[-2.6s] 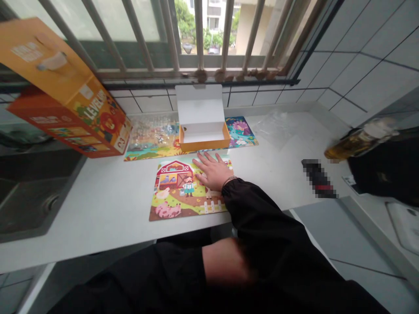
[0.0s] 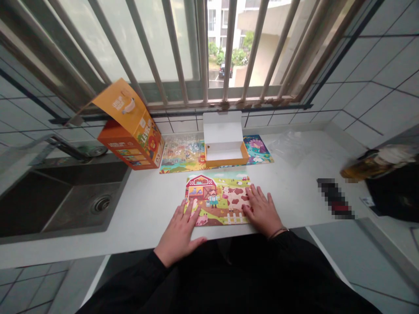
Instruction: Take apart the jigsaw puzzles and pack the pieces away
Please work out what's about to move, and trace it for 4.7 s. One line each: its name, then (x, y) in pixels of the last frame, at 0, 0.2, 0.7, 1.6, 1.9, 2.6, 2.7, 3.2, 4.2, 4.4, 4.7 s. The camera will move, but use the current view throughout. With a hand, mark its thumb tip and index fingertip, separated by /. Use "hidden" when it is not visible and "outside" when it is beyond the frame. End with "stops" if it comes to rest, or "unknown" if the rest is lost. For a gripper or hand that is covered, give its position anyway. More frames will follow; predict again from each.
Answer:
left hand: (203, 238)/(201, 208) (204, 243)/(202, 210) (204, 241)/(203, 215) (206, 240)/(204, 213) (206, 238)/(204, 213) (207, 237)/(204, 212) (207, 237)/(205, 212) (206, 237)/(204, 212) (210, 218)/(211, 196) (216, 209)/(214, 189) (217, 206)/(216, 187)
right hand: (246, 205)/(247, 189) (247, 207)/(247, 190) (253, 195)/(254, 185) (251, 181)/(250, 177) (251, 181)/(250, 176) (249, 180)/(251, 175) (249, 181)/(250, 175) (250, 181)/(252, 173) (230, 198)/(231, 180) (232, 196)/(232, 180) (249, 192)/(252, 182)

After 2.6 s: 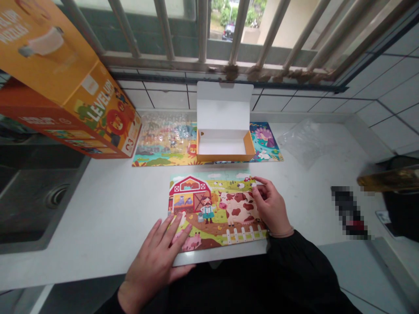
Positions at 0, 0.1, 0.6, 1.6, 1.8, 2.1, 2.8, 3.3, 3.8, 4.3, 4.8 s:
teal-backed puzzle piece: hidden hidden hidden hidden hidden (251, 200) (262, 204) (268, 187) (268, 188) (267, 189) hidden
teal-backed puzzle piece: hidden hidden hidden hidden hidden hidden hidden hidden hidden (252, 198) (264, 190)
left hand: (192, 261)/(190, 228) (191, 261)/(190, 227) (189, 260)/(190, 227) (198, 234)/(201, 208) (206, 221)/(206, 195) (207, 217)/(207, 193) (206, 215)/(207, 193) (204, 214)/(207, 192) (205, 214)/(207, 192) (207, 209)/(207, 192) (208, 206)/(208, 189)
right hand: (253, 188)/(254, 178) (253, 188)/(254, 178) (254, 190)/(257, 177) (225, 207)/(228, 183) (229, 205)/(230, 183) (250, 201)/(255, 187) (267, 188)/(269, 197) (269, 195)/(268, 194) (273, 198)/(267, 192) (257, 199)/(258, 196) (264, 197)/(265, 187)

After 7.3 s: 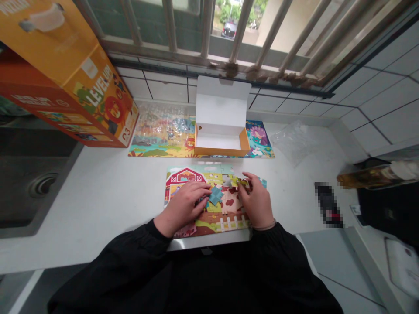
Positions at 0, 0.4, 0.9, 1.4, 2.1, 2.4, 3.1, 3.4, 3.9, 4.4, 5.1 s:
bunch of green pasture puzzle pieces: (234, 181) (230, 190) (214, 192) (214, 194) (213, 192) (215, 196) (214, 194) (217, 196) (217, 195) (261, 181) (259, 184)
left hand: (206, 199)/(213, 196) (213, 206)/(214, 190) (207, 197)/(202, 206) (209, 197)/(208, 207) (208, 196)/(209, 200) (203, 196)/(214, 193) (207, 201)/(213, 193) (207, 197)/(209, 190) (208, 200)/(210, 195) (209, 199)/(209, 198) (216, 221)/(219, 215)
right hand: (241, 184)/(241, 174) (237, 188)/(237, 186) (219, 193)/(221, 190) (222, 194)/(225, 192) (223, 200)/(216, 196) (234, 202)/(230, 197) (215, 200)/(217, 191) (218, 200)/(219, 201) (216, 201)/(216, 188) (257, 180)/(264, 173) (257, 212)/(260, 214)

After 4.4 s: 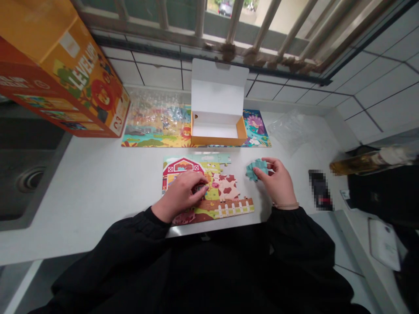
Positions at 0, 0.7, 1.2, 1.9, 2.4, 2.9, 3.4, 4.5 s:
bunch of fence puzzle pieces: (237, 207) (239, 208) (241, 216) (244, 224) (237, 208) (216, 200) (211, 212) (215, 222)
left hand: (206, 187)/(207, 186) (214, 208)/(217, 203) (211, 234)/(221, 215) (212, 236)/(220, 216) (211, 232)/(214, 215) (202, 218)/(207, 209) (203, 223)/(206, 215) (206, 228)/(209, 213)
right hand: (253, 168)/(260, 161) (253, 198)/(256, 200) (241, 209)/(249, 200) (239, 213)/(243, 204) (238, 211)/(238, 203) (228, 202)/(222, 193) (216, 217)/(213, 202) (220, 230)/(229, 223)

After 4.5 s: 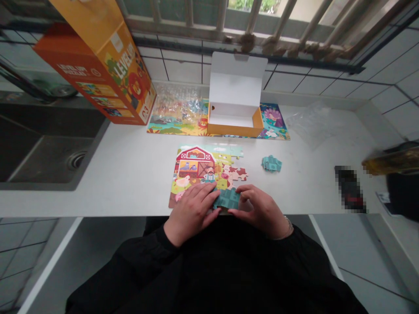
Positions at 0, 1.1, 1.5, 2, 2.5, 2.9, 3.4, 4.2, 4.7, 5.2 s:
bunch of fence puzzle pieces: (227, 199) (227, 201) (229, 199) (226, 198) (225, 191) (227, 191) (211, 189) (229, 191) (272, 162) (273, 163)
left hand: (217, 208)/(221, 194) (220, 209)/(220, 198) (218, 207)/(220, 198) (217, 205)/(218, 196) (215, 201)/(214, 192) (217, 203)/(216, 194) (201, 194)/(201, 191) (207, 199)/(208, 195) (208, 200)/(209, 198) (218, 203)/(215, 181)
right hand: (232, 211)/(241, 204) (236, 210)/(247, 201) (237, 209)/(247, 198) (237, 208)/(242, 200) (231, 205)/(234, 187) (230, 200)/(236, 179) (213, 201)/(212, 189) (227, 200)/(237, 197) (268, 165)/(271, 157) (240, 179)/(241, 165)

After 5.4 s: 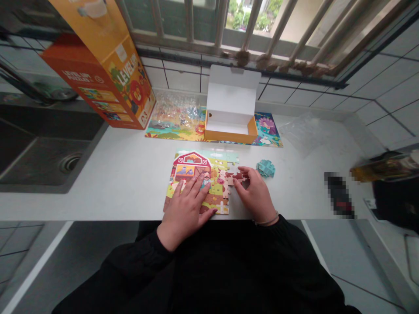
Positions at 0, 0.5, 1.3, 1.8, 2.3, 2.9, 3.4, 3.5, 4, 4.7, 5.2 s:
cow-patterned puzzle pieces: (236, 177) (238, 172) (234, 153) (235, 151) (226, 154) (229, 154) (232, 151) (233, 150) (236, 147) (242, 145) (259, 140)
strip of joined puzzle pieces: hidden hidden (220, 183) (220, 183) (220, 183) (220, 182) (221, 180) (221, 180) (222, 180) (225, 180) (231, 169)
right hand: (235, 180)/(238, 170) (236, 169)/(238, 166) (232, 153)/(235, 147) (234, 149)/(238, 144) (223, 153)/(224, 150) (221, 154)/(226, 146) (226, 151)/(229, 149) (227, 150)/(230, 148) (231, 149)/(233, 147) (234, 147)/(240, 144) (249, 143)/(258, 137)

